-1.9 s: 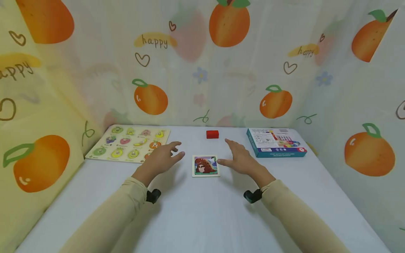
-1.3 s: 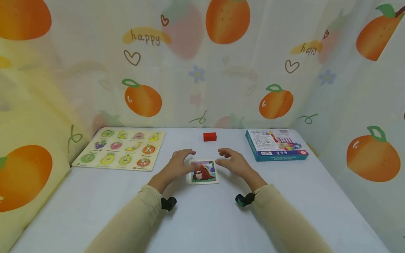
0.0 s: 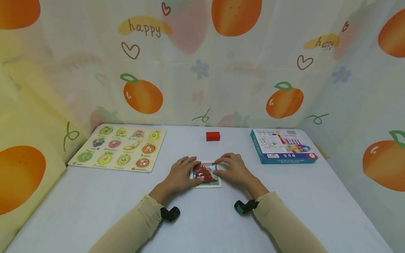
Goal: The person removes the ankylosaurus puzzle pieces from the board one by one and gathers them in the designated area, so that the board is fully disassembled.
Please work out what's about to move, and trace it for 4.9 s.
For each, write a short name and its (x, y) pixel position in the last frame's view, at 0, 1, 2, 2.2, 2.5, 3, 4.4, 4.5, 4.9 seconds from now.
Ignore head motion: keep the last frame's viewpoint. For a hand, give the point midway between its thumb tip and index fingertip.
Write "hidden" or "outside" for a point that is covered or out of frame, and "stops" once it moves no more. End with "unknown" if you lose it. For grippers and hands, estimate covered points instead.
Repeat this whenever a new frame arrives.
white and green corner puzzle piece: (214, 167) (214, 167) (214, 167) (214, 166) (214, 166) (214, 165) (234, 166) (239, 168) (249, 171)
right hand: (211, 167) (210, 168) (211, 167) (212, 167) (212, 167) (212, 167) (232, 166) (236, 168) (246, 170)

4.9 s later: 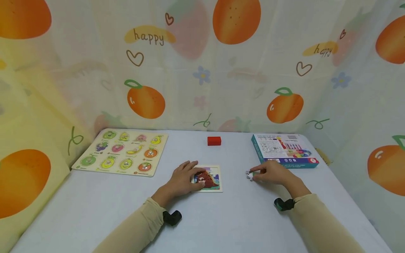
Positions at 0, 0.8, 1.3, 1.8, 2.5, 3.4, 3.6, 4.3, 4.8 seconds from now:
white and green corner puzzle piece: (250, 176) (259, 178) stops
lilac and brown edge puzzle piece: (208, 171) (208, 171) (208, 171) (207, 171) (208, 171) (209, 171) (219, 168) (243, 176) hidden
right hand: (247, 175) (246, 170) (207, 171) (208, 172) (207, 172) (211, 170) (222, 169) (243, 177) (208, 171)

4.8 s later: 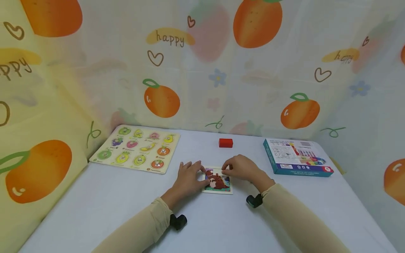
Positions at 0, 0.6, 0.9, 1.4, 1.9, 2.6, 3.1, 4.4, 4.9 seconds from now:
pink and brown corner puzzle piece: (210, 173) (210, 173) (210, 173) (210, 171) (233, 173) (240, 179) hidden hidden hidden
left hand: (204, 177) (203, 179) (204, 179) (204, 180) (204, 180) (203, 180) (209, 177) (216, 181) (216, 181)
right hand: (219, 173) (209, 171) (209, 170) (208, 170) (231, 173) (236, 177) (224, 181) stops

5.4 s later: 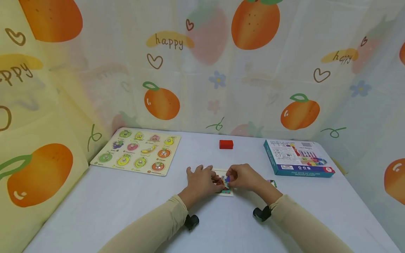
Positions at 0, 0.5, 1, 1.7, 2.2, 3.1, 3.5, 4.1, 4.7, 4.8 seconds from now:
blue and purple edge puzzle piece: (227, 181) (246, 197) (243, 196) stops
brown four-tab puzzle piece: (218, 180) (218, 180) (218, 180) (218, 181) (218, 180) (259, 197) stops
left hand: (217, 184) (217, 185) (216, 183) (209, 183) (209, 184) (207, 183) (206, 182) (205, 188) stops
right hand: (224, 181) (244, 197) (234, 189) (217, 178) (217, 180) (257, 196) (246, 187) (211, 181) (213, 179) (216, 178)

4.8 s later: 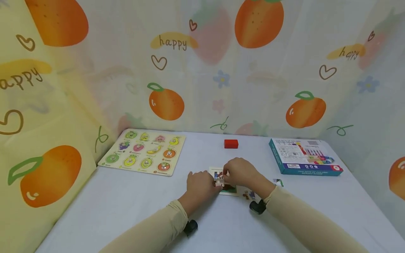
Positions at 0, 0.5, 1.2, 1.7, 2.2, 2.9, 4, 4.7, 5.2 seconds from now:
dinosaur face edge puzzle piece: (220, 178) (274, 190) (287, 199) stops
teal and brown corner puzzle piece: (232, 189) (232, 189) (232, 189) (232, 189) (233, 188) (233, 188) (252, 213) stops
left hand: (212, 189) (213, 189) (213, 188) (221, 187) (221, 190) (221, 190) (218, 189) (212, 189) (212, 189)
right hand: (222, 177) (273, 192) (272, 189) (230, 189) (230, 189) (231, 190) (247, 213) (226, 189) (226, 189)

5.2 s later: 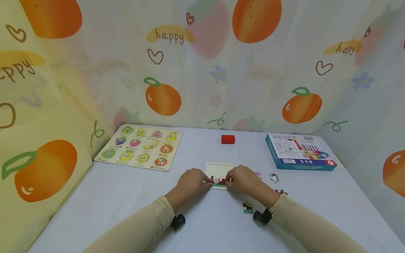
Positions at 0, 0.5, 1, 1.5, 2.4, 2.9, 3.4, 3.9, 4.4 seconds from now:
brown and green edge puzzle piece: (220, 183) (234, 183) (267, 210) stops
green and dark brown corner puzzle piece: (212, 181) (212, 181) (212, 181) (212, 181) (213, 181) (256, 186) (289, 212) (285, 211) (286, 211)
left hand: (208, 184) (207, 184) (208, 184) (208, 183) (204, 180) (203, 180) (203, 180) (203, 180) (201, 175)
right hand: (222, 184) (234, 184) (268, 212) (236, 191) (211, 181) (253, 187) (285, 212) (283, 212) (280, 205)

